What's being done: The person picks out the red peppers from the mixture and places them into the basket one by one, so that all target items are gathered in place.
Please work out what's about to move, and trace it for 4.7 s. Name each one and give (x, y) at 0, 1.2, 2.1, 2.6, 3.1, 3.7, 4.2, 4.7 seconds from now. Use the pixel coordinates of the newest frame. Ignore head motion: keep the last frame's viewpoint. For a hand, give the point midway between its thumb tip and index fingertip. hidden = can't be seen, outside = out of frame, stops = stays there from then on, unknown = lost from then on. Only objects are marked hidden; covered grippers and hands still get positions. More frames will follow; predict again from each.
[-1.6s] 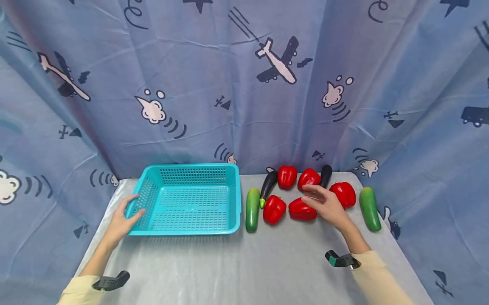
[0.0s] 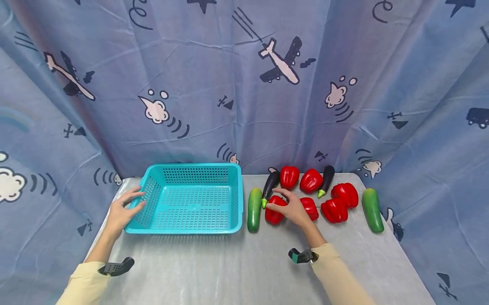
red bell pepper: (275, 210) (273, 210) (279, 198) (269, 191) (252, 186) (236, 193) (221, 192) (206, 195)
right hand: (279, 197) (274, 202) (281, 190) (271, 181) (254, 178) (237, 185) (222, 184) (209, 186)

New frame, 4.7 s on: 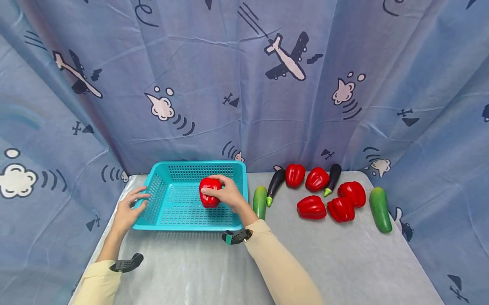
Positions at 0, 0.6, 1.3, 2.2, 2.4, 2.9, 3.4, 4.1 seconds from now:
red bell pepper: (211, 192) (207, 192) (204, 197) (204, 193) (204, 194) (201, 190) (199, 191) (195, 191)

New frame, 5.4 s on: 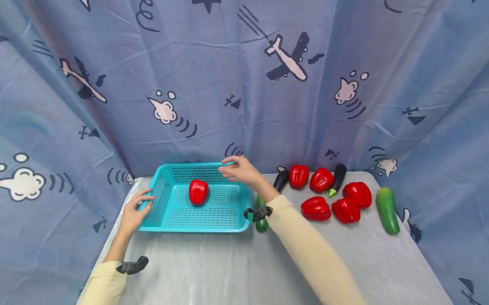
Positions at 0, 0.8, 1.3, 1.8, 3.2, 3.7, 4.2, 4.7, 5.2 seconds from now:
right hand: (230, 166) (275, 172) (305, 184) (327, 191) (327, 198) (325, 201) (324, 203) (320, 203) (322, 198)

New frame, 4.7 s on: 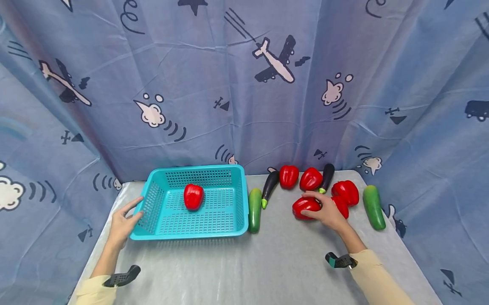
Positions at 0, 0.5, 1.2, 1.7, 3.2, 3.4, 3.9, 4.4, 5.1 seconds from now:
red bell pepper: (306, 208) (304, 209) (305, 208) (304, 208) (288, 194) (282, 190) (274, 187) (278, 192) (279, 194)
right hand: (311, 202) (312, 197) (315, 197) (311, 199) (297, 185) (290, 182) (283, 179) (289, 183) (291, 185)

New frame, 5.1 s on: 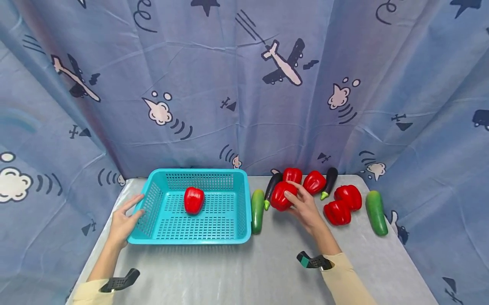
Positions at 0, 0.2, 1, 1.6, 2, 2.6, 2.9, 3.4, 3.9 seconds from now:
red bell pepper: (283, 196) (282, 196) (242, 182) (219, 186) (213, 191) (211, 198) (211, 198) (212, 200) (212, 202)
right hand: (294, 187) (292, 187) (248, 174) (227, 177) (221, 182) (217, 189) (217, 192) (217, 194) (219, 196)

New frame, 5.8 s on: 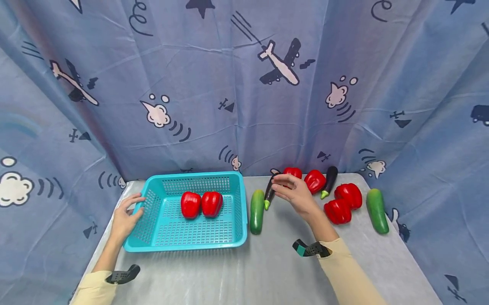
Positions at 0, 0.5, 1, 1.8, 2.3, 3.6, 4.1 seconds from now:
right hand: (282, 182) (297, 191) (304, 190) (298, 170) (297, 166) (295, 172) (297, 166)

